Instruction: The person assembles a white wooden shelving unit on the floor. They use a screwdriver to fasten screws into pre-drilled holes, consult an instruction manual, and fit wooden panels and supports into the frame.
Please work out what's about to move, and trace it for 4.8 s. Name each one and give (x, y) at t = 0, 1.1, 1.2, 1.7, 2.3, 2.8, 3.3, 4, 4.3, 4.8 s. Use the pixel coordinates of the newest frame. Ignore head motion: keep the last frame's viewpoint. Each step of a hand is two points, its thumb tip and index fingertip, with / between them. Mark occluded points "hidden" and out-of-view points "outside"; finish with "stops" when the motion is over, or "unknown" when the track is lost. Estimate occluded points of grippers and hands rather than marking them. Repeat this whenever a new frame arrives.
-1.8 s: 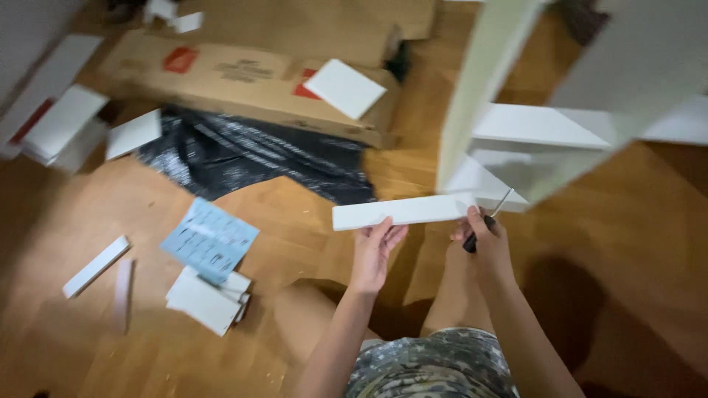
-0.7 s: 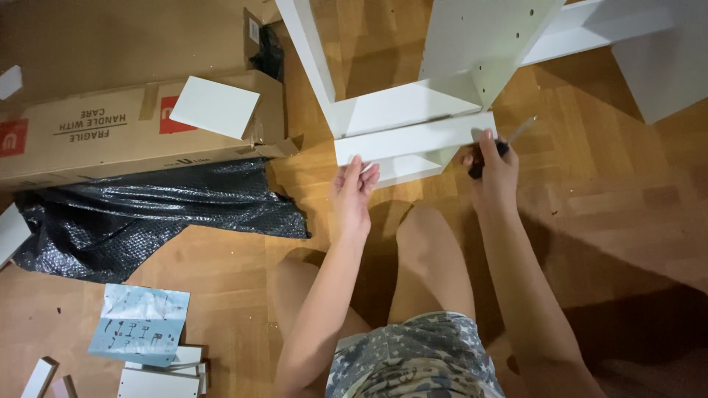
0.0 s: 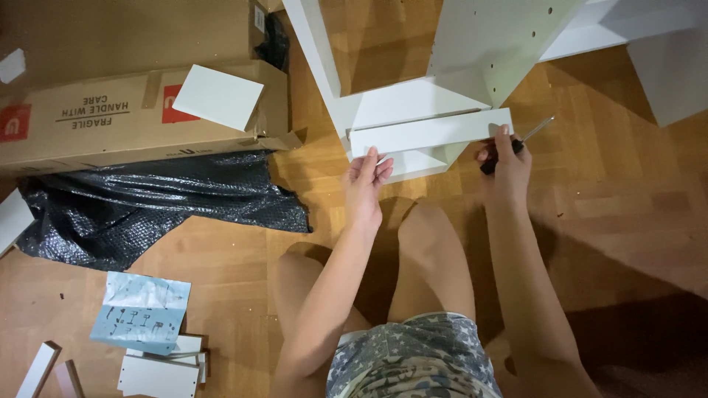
narrow white wooden slat: (430, 133) (435, 142) (440, 140) (432, 132) (427, 131) (426, 152) (385, 205) (275, 245) (263, 286) (266, 284)
black-handled screwdriver: (517, 145) (509, 157) (522, 156) (518, 153) (511, 148) (503, 184) (455, 220) (373, 232) (348, 247) (298, 260)
left hand: (371, 150)/(375, 159) (395, 161)/(398, 156) (389, 160)/(394, 158) (371, 143)/(378, 149) (365, 144)/(370, 150) (365, 157)/(370, 161) (346, 208)/(351, 207) (266, 257)/(267, 253) (259, 300)/(259, 297) (265, 298)/(268, 294)
right hand: (505, 127)/(492, 134) (494, 139)/(490, 144) (505, 140)/(500, 146) (508, 135)/(497, 145) (501, 130)/(488, 137) (492, 163)/(485, 172) (441, 208)/(436, 216) (359, 234)/(364, 239) (338, 252)/(346, 257) (293, 267)/(297, 271)

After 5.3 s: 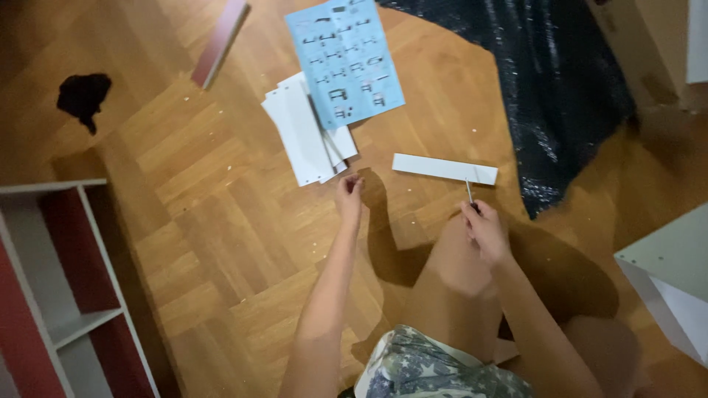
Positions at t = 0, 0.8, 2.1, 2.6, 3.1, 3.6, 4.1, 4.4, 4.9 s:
black-handled screwdriver: (473, 206) (603, 270) (619, 124) (624, 137) (586, 224) (578, 278) outside outside outside
white rectangular shelf panel: (698, 39) (698, 39) (668, 26) (644, 48) (613, 132) (680, 275) outside outside outside
left hand: (360, 180)/(359, 176) (514, 173)/(518, 168) (598, 44)/(580, 17) (572, 46)/(559, 36) (502, 137)/(495, 127) (584, 284)/(593, 251) (666, 365)/(677, 332) outside outside
right hand: (463, 204)/(463, 214) (595, 260)/(583, 264) (612, 106)/(610, 117) (625, 124)/(616, 129) (578, 209)/(563, 208) (581, 265)/(570, 257) outside outside outside

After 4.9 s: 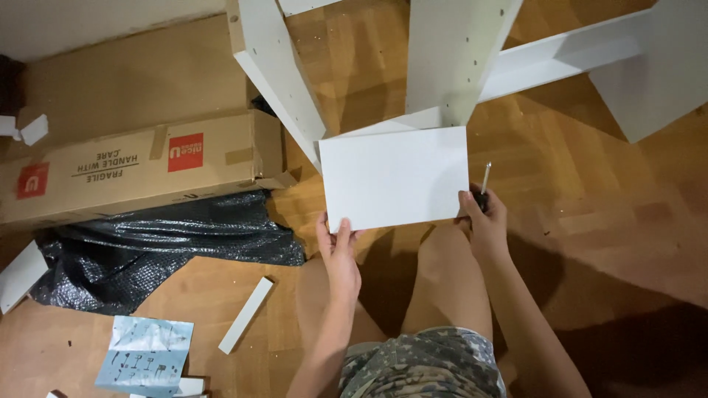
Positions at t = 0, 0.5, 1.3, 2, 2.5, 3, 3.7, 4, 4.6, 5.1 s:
black-handled screwdriver: (482, 196) (485, 190) (480, 134) (475, 147) (468, 143) (466, 144) (455, 139) (453, 150) (476, 198) (492, 216)
white rectangular shelf panel: (395, 179) (394, 173) (384, 126) (374, 101) (377, 101) (379, 100) (381, 98) (384, 120) (400, 161) (405, 180)
left hand: (343, 221)/(334, 207) (340, 215)/(340, 208) (359, 164)/(355, 162) (357, 136)/(354, 138) (361, 134)/(358, 136) (361, 132)/(361, 132) (363, 130)/(361, 137) (371, 147)/(370, 145) (378, 200)/(379, 196) (384, 220)/(382, 214)
right hand: (463, 193)/(461, 189) (466, 183)/(461, 182) (462, 122)/(454, 129) (460, 138)/(464, 146) (449, 139)/(461, 146) (446, 141)/(457, 146) (433, 134)/(447, 140) (431, 144)/(436, 152) (452, 189)/(462, 200) (466, 205)/(479, 218)

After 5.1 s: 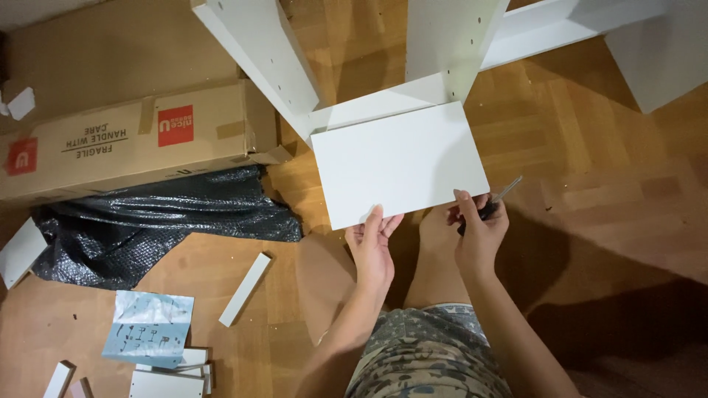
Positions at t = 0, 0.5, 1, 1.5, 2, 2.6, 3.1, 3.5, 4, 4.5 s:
black-handled screwdriver: (491, 205) (505, 199) (482, 157) (475, 111) (478, 63) (485, 69) (482, 61) (479, 60) (477, 68) (479, 70)
white rectangular shelf panel: (399, 165) (406, 155) (387, 104) (375, 65) (378, 31) (381, 25) (380, 25) (377, 31) (374, 27) (373, 20)
left hand: (376, 208)/(375, 201) (376, 198)/(375, 191) (361, 145)/(362, 145) (347, 114)/(354, 113) (342, 77)/(345, 85) (350, 72)/(355, 75) (348, 71)/(349, 79) (345, 72)/(351, 75) (346, 76)/(345, 89) (347, 72)/(346, 75)
right hand: (464, 193)/(477, 206) (472, 183)/(490, 198) (453, 141)/(471, 156) (442, 91)/(459, 109) (447, 44)/(462, 62) (454, 47)/(469, 67) (452, 43)/(466, 57) (448, 43)/(462, 62) (446, 49)/(462, 64) (447, 50)/(462, 69)

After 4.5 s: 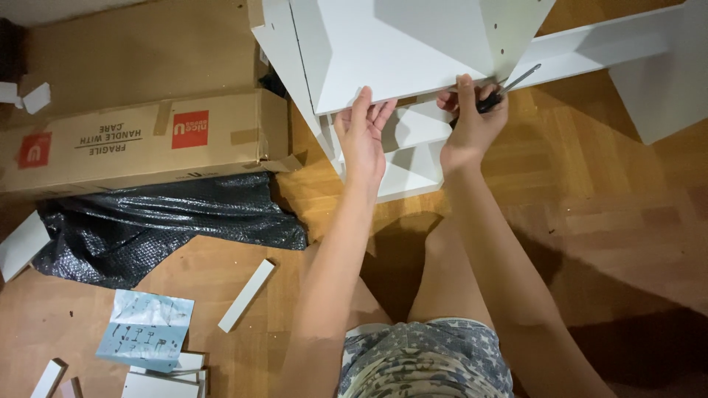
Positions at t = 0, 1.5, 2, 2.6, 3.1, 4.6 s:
black-handled screwdriver: (496, 96) (494, 94) (490, 99) (470, 127) (460, 137) (487, 230)
white rectangular shelf panel: (395, 42) (400, 54) (399, 54) (389, 54) (388, 52) (408, 160)
left hand: (365, 90)/(364, 92) (363, 94)/(361, 103) (359, 95)/(358, 107) (360, 93)/(366, 101) (368, 95)/(371, 103) (382, 191)/(372, 185)
right hand: (465, 75)/(479, 94) (464, 75)/(475, 85) (458, 80)/(468, 88) (462, 111)/(455, 118) (445, 125)/(442, 130) (473, 221)/(473, 227)

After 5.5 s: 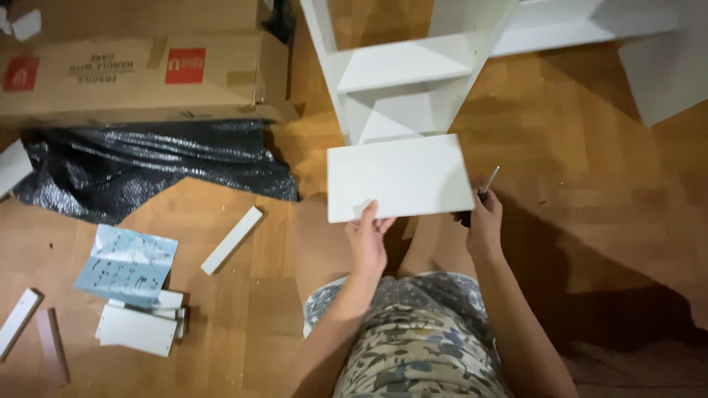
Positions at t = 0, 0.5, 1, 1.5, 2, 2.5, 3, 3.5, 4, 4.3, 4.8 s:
black-handled screwdriver: (482, 196) (416, 187) (342, 200) (326, 194) (289, 219) (236, 239) (234, 236) (294, 230) (320, 205) (350, 176) (365, 174)
white rectangular shelf panel: (399, 178) (317, 187) (260, 199) (254, 174) (244, 189) (244, 189) (244, 189) (244, 189) hidden hidden hidden
light blue instruction sheet: (127, 265) (127, 265) (127, 265) (127, 265) (127, 265) (118, 290) (183, 255) (265, 250) (270, 208) (268, 181) (280, 173)
left hand: (373, 204)/(372, 198) (311, 211)/(313, 207) (272, 220)/(271, 215) (275, 208)/(278, 205) (212, 280)/(208, 277) (164, 310)/(159, 312) (220, 294)/(218, 302) (270, 296)/(246, 301) (223, 250)/(220, 239) (223, 248)/(220, 237) (234, 244)/(227, 233)
right hand: (471, 187)/(470, 192) (408, 183)/(403, 194) (335, 200)/(337, 207) (320, 196)/(322, 200) (281, 221)/(284, 226) (229, 244)/(233, 247) (221, 233)/(230, 239) (286, 245)/(287, 236) (307, 204)/(302, 194) (324, 191)/(318, 173) (339, 184)/(332, 164)

